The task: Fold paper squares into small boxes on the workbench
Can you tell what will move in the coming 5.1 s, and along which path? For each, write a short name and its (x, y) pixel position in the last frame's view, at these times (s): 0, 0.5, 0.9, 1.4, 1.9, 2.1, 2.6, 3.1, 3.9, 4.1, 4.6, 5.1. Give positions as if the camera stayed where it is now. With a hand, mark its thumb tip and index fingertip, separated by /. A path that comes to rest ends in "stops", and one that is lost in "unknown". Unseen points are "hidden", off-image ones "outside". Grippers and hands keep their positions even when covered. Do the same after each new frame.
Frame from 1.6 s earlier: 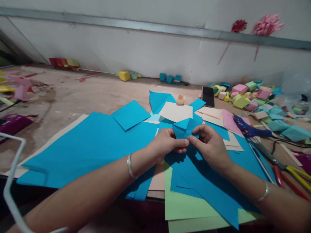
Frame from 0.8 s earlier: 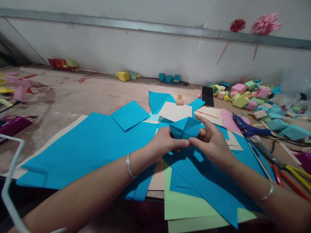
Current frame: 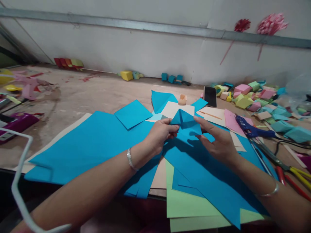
folded blue paper square: (184, 120) (185, 123) (182, 126) (185, 128) (186, 130) (185, 129) (186, 131) (187, 133) (189, 130) (188, 130) stops
left hand: (181, 128)/(178, 127) (185, 129)/(180, 128) (188, 132)/(182, 127) (190, 140)/(188, 130) (191, 142)/(191, 135) (193, 141)/(190, 139) (190, 144)/(190, 139) (191, 146)/(190, 139) (194, 139)/(191, 139) (194, 143)/(191, 141) (194, 145)/(192, 142) (194, 146)/(190, 139)
right hand: (198, 136)/(193, 121) (196, 138)/(186, 134) (192, 139)/(188, 137) (192, 136)/(194, 137) (191, 137)/(194, 137) (190, 137)/(193, 138) (189, 139)/(193, 131) (189, 141)/(191, 124) (191, 138)/(194, 126) (191, 139)/(192, 126) (190, 139)/(190, 128) (192, 144)/(193, 130)

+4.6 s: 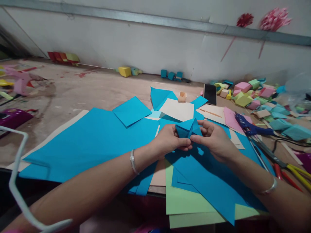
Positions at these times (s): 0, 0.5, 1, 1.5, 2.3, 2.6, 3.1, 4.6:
folded blue paper square: (188, 129) (188, 130) (187, 130) (186, 135) (184, 147) (185, 147) (185, 145) (184, 144)
left hand: (194, 142)/(192, 140) (193, 144)/(190, 137) (192, 143)/(191, 139) (182, 130)/(184, 127) (185, 141)/(181, 140) (178, 161)/(174, 156) (181, 152)/(178, 155) (181, 145)/(180, 145)
right hand: (190, 137)/(190, 125) (192, 141)/(193, 128) (194, 137)/(197, 127) (196, 143)/(190, 122) (191, 149)/(189, 152) (191, 148)/(190, 153) (191, 147)/(192, 152) (188, 144)/(189, 146)

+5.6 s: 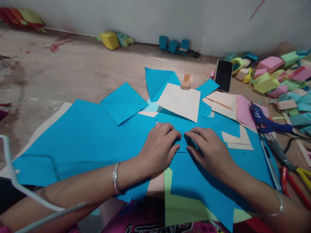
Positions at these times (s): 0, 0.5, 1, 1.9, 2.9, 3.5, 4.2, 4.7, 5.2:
folded blue paper square: (183, 144) (185, 148) (185, 149) (188, 138) (194, 127) (198, 136) stops
left hand: (179, 145)/(180, 138) (180, 148)/(178, 146) (175, 150)/(179, 153) (185, 148)/(180, 131) (205, 135)/(204, 123) (200, 138)/(205, 140) (198, 139)/(204, 142) (195, 142)/(203, 140) (195, 141)/(205, 132)
right hand: (190, 145)/(186, 136) (190, 147)/(191, 149) (195, 153)/(192, 156) (201, 140)/(197, 143) (199, 144)/(195, 146) (212, 135)/(202, 132) (204, 139)/(203, 135) (205, 139)/(202, 133) (203, 139)/(201, 137)

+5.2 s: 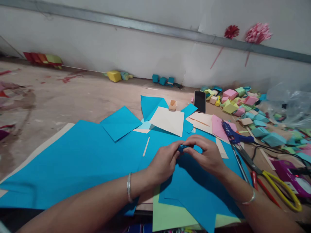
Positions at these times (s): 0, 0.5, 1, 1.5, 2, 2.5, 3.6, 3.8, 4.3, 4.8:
folded blue paper square: (182, 148) (182, 146) (184, 149) (185, 149) (185, 149) (185, 149) (184, 150) (184, 153) (178, 143) (183, 149)
left hand: (180, 152)/(188, 144) (177, 150)/(183, 136) (177, 151)/(185, 137) (174, 154)/(184, 139) (175, 152)/(185, 137) (179, 151)/(183, 148) (181, 152)/(179, 158) (182, 152)/(181, 157) (183, 147)/(184, 146) (180, 150)/(186, 149)
right hand: (185, 148)/(184, 147) (189, 148)/(189, 146) (191, 148)/(190, 153) (193, 149)/(193, 153) (188, 151)/(185, 149) (187, 150)/(186, 151) (188, 149)/(185, 149) (189, 149)/(186, 152) (186, 148)/(184, 150) (186, 150)/(185, 156)

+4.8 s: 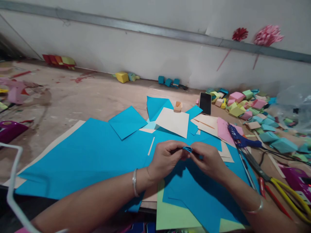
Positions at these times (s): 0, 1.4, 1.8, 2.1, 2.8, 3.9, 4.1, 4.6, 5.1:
folded blue paper square: (188, 150) (188, 150) (188, 153) (188, 153) (189, 155) (189, 154) (189, 153) (189, 152) (185, 159)
left hand: (185, 151)/(191, 150) (185, 151)/(190, 151) (186, 154)/(189, 157) (187, 155)/(189, 158) (187, 157)/(193, 157) (188, 156)/(190, 162) (188, 155)/(190, 162) (191, 155)/(191, 154) (190, 151)/(188, 155)

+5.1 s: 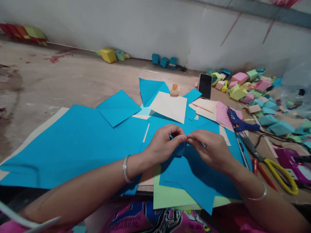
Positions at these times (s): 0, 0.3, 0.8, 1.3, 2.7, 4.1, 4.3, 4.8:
folded blue paper square: (181, 145) (186, 139) (183, 143) (183, 148) (181, 153) stops
left hand: (186, 137)/(184, 141) (188, 137)/(186, 139) (186, 141)/(183, 146) (192, 147)/(185, 148) (179, 160)/(176, 150) (178, 160)/(173, 158) (177, 160)/(174, 159) (179, 162)/(171, 161)
right hand: (189, 140)/(187, 144) (192, 137)/(191, 142) (187, 137)/(187, 142) (190, 136)/(190, 139) (192, 149)/(188, 149) (191, 148)/(190, 154) (191, 148)/(190, 153) (194, 149)/(190, 151)

